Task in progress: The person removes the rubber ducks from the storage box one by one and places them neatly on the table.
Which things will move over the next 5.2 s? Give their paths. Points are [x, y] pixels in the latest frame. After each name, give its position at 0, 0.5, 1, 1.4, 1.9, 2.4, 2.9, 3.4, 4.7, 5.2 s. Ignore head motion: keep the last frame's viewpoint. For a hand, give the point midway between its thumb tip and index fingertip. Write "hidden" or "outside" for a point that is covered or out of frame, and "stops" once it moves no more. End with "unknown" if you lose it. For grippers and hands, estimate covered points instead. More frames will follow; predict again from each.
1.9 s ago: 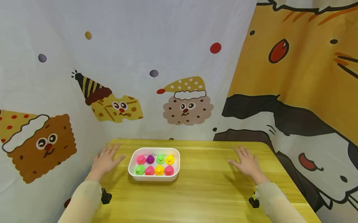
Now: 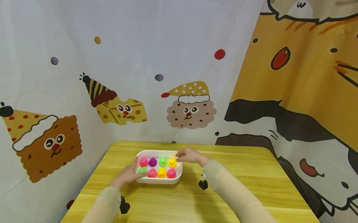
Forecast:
pink rubber duck: [171, 173] [171, 173] [171, 173] [171, 173] [171, 173] [172, 174] [172, 174] [171, 169] [179, 157] [186, 155]
right hand: [177, 159] [173, 164] [171, 167] [171, 171] [171, 173] [171, 174] [172, 173] [171, 169] [179, 158] [185, 155]

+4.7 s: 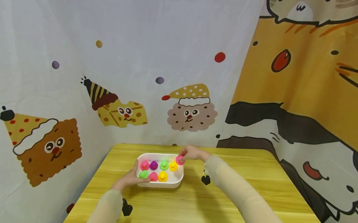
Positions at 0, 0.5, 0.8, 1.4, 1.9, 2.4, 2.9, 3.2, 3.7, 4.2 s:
pink rubber duck: [180, 160] [186, 158] [189, 159] [194, 161] [196, 161] [197, 162] [197, 165] stops
right hand: [180, 161] [186, 158] [190, 159] [194, 161] [196, 161] [198, 163] stops

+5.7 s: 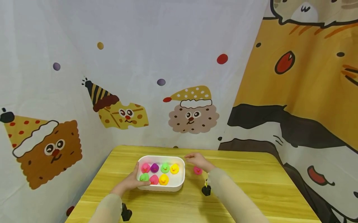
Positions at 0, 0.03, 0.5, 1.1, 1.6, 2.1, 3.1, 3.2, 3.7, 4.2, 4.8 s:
yellow rubber duck: [175, 168] [175, 168] [175, 168] [175, 168] [174, 169] [174, 169] [177, 165] [177, 163] [179, 162] [181, 160] [187, 157]
right hand: [186, 160] [185, 160] [177, 162] [174, 165] [173, 168] [174, 169] [176, 164] [177, 163] [179, 161] [181, 160] [187, 157]

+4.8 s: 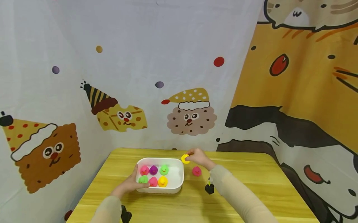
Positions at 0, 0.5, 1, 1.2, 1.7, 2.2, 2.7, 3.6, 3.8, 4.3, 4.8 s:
yellow rubber duck: [186, 159] [192, 159] [199, 160] [201, 160] [205, 163] [207, 167] [209, 171] stops
right hand: [186, 158] [192, 159] [200, 160] [203, 160] [206, 163] [208, 167] [211, 170] [211, 171] [210, 171] [210, 169] [194, 163]

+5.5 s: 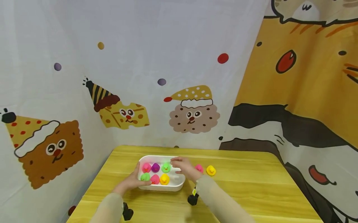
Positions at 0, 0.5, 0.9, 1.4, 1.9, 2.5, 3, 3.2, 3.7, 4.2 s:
yellow rubber duck: [164, 179] [164, 179] [164, 179] [164, 180] [164, 180] [164, 179] [165, 170] [168, 167] [178, 162] [189, 159]
right hand: [171, 163] [163, 172] [163, 178] [164, 180] [164, 182] [164, 180] [166, 171] [168, 167] [178, 162] [190, 159]

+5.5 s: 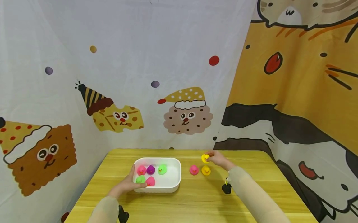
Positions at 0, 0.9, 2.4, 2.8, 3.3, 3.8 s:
yellow rubber duck: [205, 158] [216, 165] [217, 170] stops
right hand: [207, 159] [218, 166] [219, 171] [216, 164] [197, 160] [181, 158]

